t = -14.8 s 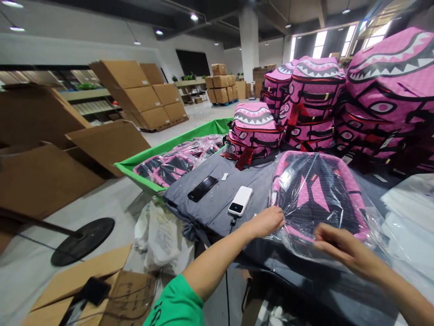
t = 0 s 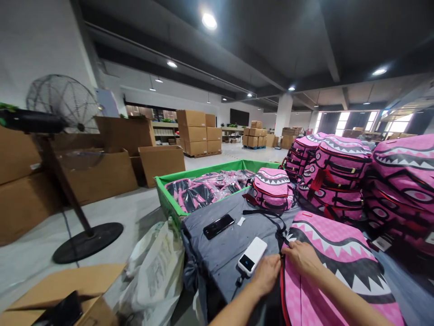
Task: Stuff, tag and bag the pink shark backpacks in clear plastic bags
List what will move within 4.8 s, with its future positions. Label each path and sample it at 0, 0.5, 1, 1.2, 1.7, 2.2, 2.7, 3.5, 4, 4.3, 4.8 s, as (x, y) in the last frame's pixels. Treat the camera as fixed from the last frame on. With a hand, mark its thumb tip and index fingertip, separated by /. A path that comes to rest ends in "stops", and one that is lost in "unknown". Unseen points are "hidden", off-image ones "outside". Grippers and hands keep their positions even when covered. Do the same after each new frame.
pink shark backpack: (334, 272) (335, 278) (355, 304) outside (361, 323) (358, 318) (353, 306) (340, 299) (351, 290) (348, 300) (345, 292)
right hand: (292, 254)/(285, 257) (309, 273)/(294, 262) outside outside outside outside outside outside unknown

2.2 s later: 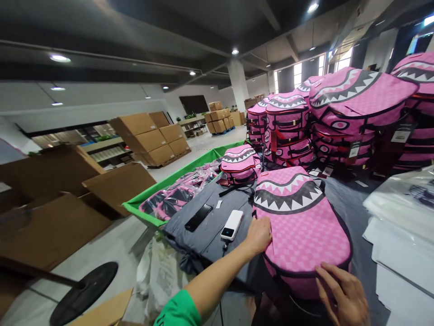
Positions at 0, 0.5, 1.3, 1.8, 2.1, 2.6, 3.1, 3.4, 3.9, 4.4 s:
pink shark backpack: (300, 226) (293, 222) (290, 221) (291, 212) (296, 219) (290, 215) (281, 212) stops
white tissue paper sheet: (407, 303) (407, 303) (407, 303) (407, 303) (407, 303) (407, 303) (407, 303) (421, 298) (342, 258) (253, 268)
left hand: (269, 231)/(268, 228) (272, 252)/(266, 254) (343, 283)/(337, 275) (342, 263)/(337, 270) (355, 283)/(344, 278) (313, 285)/(314, 285) (313, 292)/(311, 277) (318, 309)/(327, 299) (347, 294)/(345, 289) (287, 303)/(298, 310)
right hand: (321, 283)/(315, 271) (332, 260)/(330, 249) (343, 275)/(337, 273) unknown

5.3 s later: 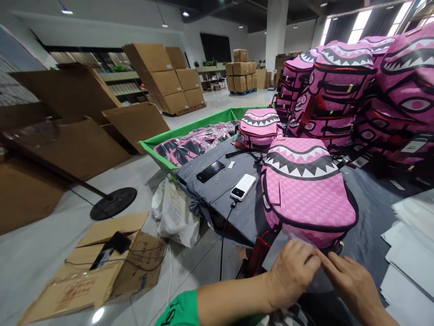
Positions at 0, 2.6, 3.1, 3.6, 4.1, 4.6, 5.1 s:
pink shark backpack: (307, 190) (304, 193) (337, 187) (364, 184) (345, 195) (337, 193) (318, 193)
white tissue paper sheet: (302, 256) (320, 261) (363, 226) (377, 182) (367, 213) (348, 242) (315, 255)
left hand: (319, 264)/(317, 262) (288, 257)/(288, 256) (304, 225)/(300, 203) (322, 157)/(317, 155) (317, 188)/(314, 190) (302, 211)/(314, 214) (294, 245)/(288, 239)
right hand: (334, 261)/(314, 248) (326, 255)/(329, 261) (377, 238)/(391, 221) (388, 207)/(410, 196) (383, 223)/(398, 219) (372, 236)/(370, 238) (334, 251)/(328, 251)

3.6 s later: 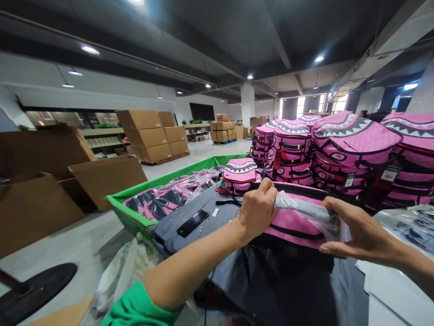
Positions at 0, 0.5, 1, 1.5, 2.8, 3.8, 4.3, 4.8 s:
pink shark backpack: (309, 216) (299, 226) (295, 226) (291, 229) (291, 228) (285, 225) (285, 220) (287, 229)
white tissue paper sheet: (309, 214) (307, 236) (301, 262) (296, 295) (301, 296) hidden hidden (292, 302)
left hand: (279, 201)/(275, 200) (279, 224)/(278, 225) (274, 245)/(283, 246) (281, 292)/(276, 286) (288, 293)/(287, 285) unknown
right hand: (317, 230)/(326, 220) (323, 242)/(327, 237) (322, 255)/(321, 258) (315, 286)/(311, 287) (312, 285)/(309, 284) (298, 293)/(297, 287) (298, 296)/(293, 291) (299, 301)/(300, 295)

